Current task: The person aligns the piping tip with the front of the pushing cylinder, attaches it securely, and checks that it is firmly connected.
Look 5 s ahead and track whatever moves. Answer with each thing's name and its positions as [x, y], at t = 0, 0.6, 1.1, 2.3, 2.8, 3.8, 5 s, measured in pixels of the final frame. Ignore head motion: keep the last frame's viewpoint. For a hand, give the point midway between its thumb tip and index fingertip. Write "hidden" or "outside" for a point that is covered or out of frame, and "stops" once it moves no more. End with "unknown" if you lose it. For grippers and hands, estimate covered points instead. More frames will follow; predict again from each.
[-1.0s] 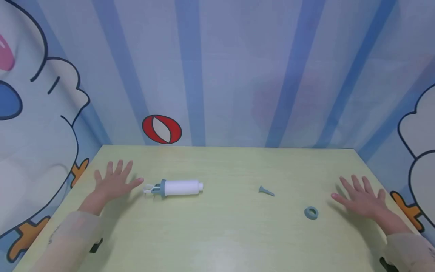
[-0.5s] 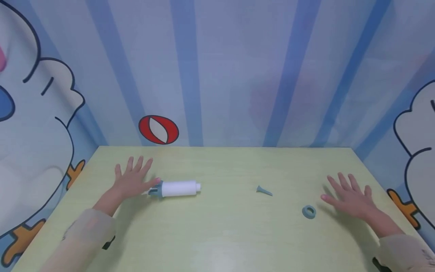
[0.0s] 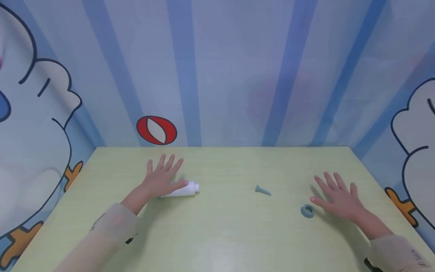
blue coupler ring: [307, 211] [307, 211] [307, 211] [307, 211] [308, 209] [306, 205] [277, 187]
left hand: [187, 168] [217, 174] [238, 179] [255, 182] [257, 184] [254, 181] [249, 181]
right hand: [306, 181] [295, 188] [292, 194] [299, 204] [299, 205] [298, 198] [271, 184]

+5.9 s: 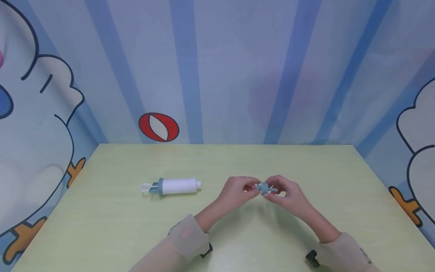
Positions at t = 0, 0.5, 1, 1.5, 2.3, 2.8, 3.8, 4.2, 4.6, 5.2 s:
white piping cylinder with plunger: [175, 186] [175, 186] [175, 186] [175, 186] [175, 186] [175, 186] [187, 184] [197, 186] [209, 190] [219, 195]
blue coupler ring: [264, 188] [262, 189] [259, 194] [260, 193] [263, 193] [265, 192] [264, 188] [261, 189] [257, 191] [254, 192]
left hand: [257, 183] [256, 184] [253, 187] [245, 184] [208, 177] [194, 181] [202, 181] [211, 184] [222, 188] [232, 191]
right hand: [260, 185] [258, 185] [254, 189] [254, 190] [258, 190] [260, 189] [260, 186] [256, 186] [253, 188] [249, 190]

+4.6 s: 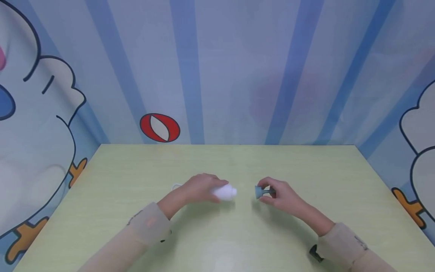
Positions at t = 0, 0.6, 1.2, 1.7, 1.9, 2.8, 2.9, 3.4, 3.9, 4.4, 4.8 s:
white piping cylinder with plunger: [210, 191] [220, 196] [224, 197] stops
slender blue piping tip: [267, 192] [264, 193] [261, 197] stops
blue coupler ring: [258, 192] [255, 193] [251, 197] stops
left hand: [223, 188] [233, 192] [237, 194] stops
right hand: [254, 189] [250, 191] [248, 193] [247, 193] [247, 192] [247, 194] [247, 194] [246, 189] [247, 188] [248, 191] [247, 187]

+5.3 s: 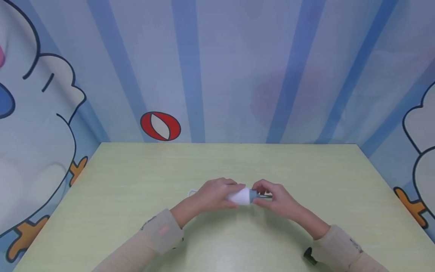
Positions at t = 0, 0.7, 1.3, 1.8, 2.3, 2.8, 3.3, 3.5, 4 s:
white piping cylinder with plunger: [226, 196] [227, 197] [226, 199] [227, 189] [228, 178] [229, 172] stops
slender blue piping tip: [264, 196] [263, 196] [263, 201] [262, 192] [261, 179] [259, 174] stops
blue coupler ring: [253, 196] [254, 196] [253, 200] [253, 191] [253, 180] [252, 174] stops
left hand: [239, 193] [240, 193] [240, 196] [240, 189] [240, 178] [241, 172] [241, 170] [241, 169] [233, 169]
right hand: [249, 191] [249, 193] [248, 196] [249, 188] [249, 177] [248, 172] [248, 171] [247, 170] [262, 169]

